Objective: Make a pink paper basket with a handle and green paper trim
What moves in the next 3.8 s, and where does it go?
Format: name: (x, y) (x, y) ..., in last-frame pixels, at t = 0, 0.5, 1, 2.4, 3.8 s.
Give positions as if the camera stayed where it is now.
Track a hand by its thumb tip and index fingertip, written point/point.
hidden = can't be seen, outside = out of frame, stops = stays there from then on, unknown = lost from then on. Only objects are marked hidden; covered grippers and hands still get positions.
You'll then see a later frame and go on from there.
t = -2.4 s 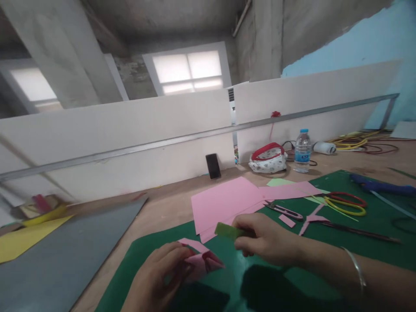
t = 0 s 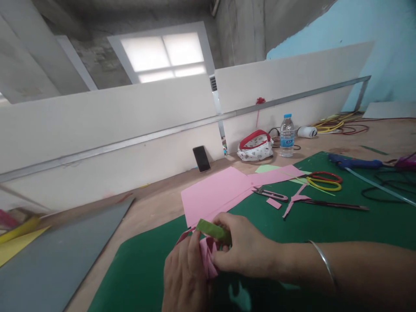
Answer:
pink paper basket: (206, 257) (206, 252) (198, 251) (205, 256) (212, 258)
long green paper strip: (214, 231) (215, 221) (217, 203) (280, 220) (277, 220)
left hand: (206, 263)/(199, 234) (215, 268)/(198, 237) (189, 263)/(187, 236) (198, 264)/(199, 241) (203, 263)/(208, 242)
right hand: (216, 257)/(212, 243) (215, 249)/(206, 224) (223, 210)/(229, 220) (228, 244)/(233, 254) (227, 257)/(227, 263)

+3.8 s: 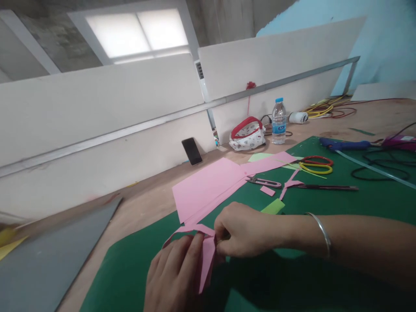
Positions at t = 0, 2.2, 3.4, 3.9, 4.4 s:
pink paper basket: (205, 254) (198, 266) (200, 258) (192, 232) (169, 237)
long green paper strip: (272, 209) hidden hidden (246, 235) (246, 266)
right hand: (221, 252)/(221, 257) (213, 260)/(210, 249) (230, 259)/(216, 245) (217, 232)/(208, 228) (214, 239)/(198, 238)

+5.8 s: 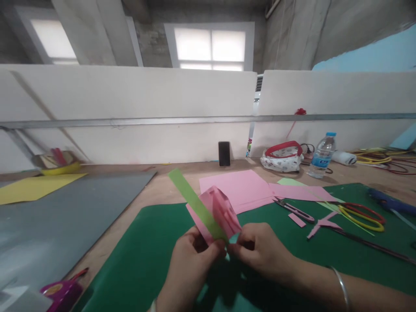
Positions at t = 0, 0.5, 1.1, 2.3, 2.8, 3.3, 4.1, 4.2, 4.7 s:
pink paper basket: (217, 215) (228, 228) (224, 243) hidden hidden (228, 272) (233, 285) stops
long green paper strip: (198, 208) (190, 213) (178, 221) hidden hidden (218, 243) (231, 250) (232, 251) (233, 254)
red and yellow handled scissors: (358, 216) (358, 216) (358, 216) (358, 216) (350, 212) (403, 193) (265, 278) stops
right hand: (229, 247)/(240, 259) (226, 262)/(229, 258) (226, 261)/(229, 257) (243, 257)/(238, 244) (342, 206)/(342, 200) (361, 185)/(351, 176) (256, 305)/(247, 297) (257, 306)/(248, 299) (258, 299)/(251, 295)

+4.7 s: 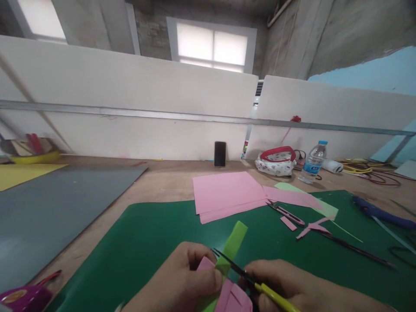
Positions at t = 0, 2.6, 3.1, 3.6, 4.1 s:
pink paper basket: (228, 293) hidden hidden (212, 265) (211, 263)
long green paper strip: (227, 257) hidden hidden (231, 270) (229, 270)
red and yellow handled scissors: (259, 286) (280, 220) stops
blue hot glue gun: (380, 214) hidden (335, 190) (267, 247) (258, 253)

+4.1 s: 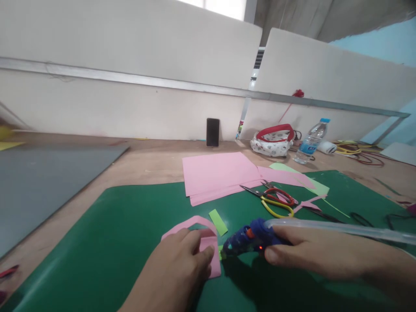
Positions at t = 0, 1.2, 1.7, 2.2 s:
blue hot glue gun: (254, 238) (370, 177) (282, 260) (255, 285)
right hand: (261, 257)/(260, 260) (361, 178)/(355, 179) (302, 248)/(275, 240) (286, 276)/(258, 270)

